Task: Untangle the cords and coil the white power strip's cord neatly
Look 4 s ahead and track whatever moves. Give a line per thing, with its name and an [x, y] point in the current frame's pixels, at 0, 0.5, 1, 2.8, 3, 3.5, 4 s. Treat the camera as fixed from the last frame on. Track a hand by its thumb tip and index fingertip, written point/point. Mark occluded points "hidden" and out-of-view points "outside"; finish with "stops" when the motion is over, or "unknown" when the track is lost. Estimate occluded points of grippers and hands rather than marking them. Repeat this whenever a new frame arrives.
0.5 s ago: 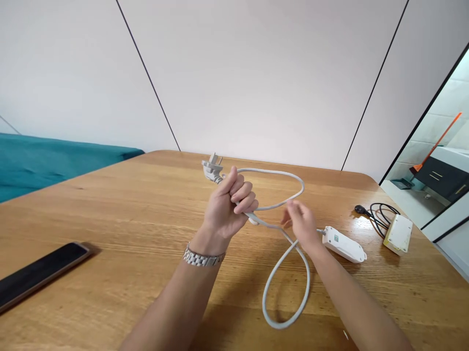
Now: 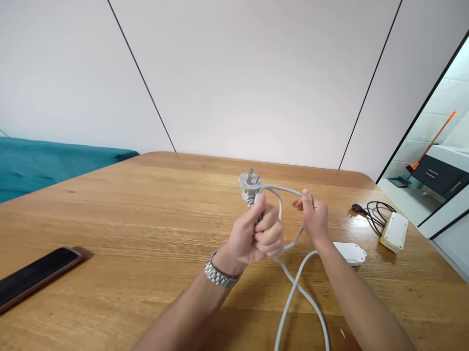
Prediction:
white power strip with cord and plug: [347, 253] [353, 258] [343, 261] [358, 250] [353, 251] [377, 269] [360, 258]
left hand: [266, 197]/[254, 231] [260, 191]/[254, 227] [258, 182]/[256, 212] unknown
right hand: [306, 190]/[295, 207] [303, 189]/[308, 213] [311, 189]/[313, 224] [311, 214]/[314, 213] [287, 230]/[282, 219] [283, 224]/[289, 231] [301, 197]/[301, 208]

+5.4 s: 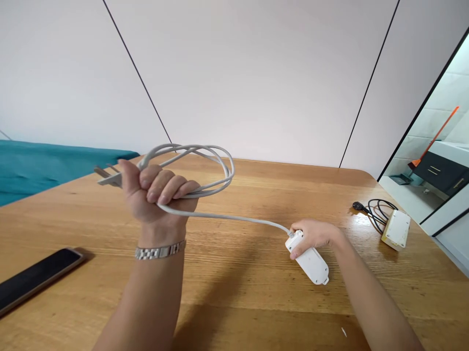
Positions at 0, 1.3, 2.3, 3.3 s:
white power strip with cord and plug: [309, 258] [293, 225] [292, 239] [304, 215]
left hand: [128, 147]/[142, 191] [273, 213]/[271, 212] [278, 266]/[275, 225] [254, 232]/[258, 224]
right hand: [294, 258]/[294, 243] [308, 254]/[293, 233] [290, 278]/[287, 241] [286, 238]/[283, 232]

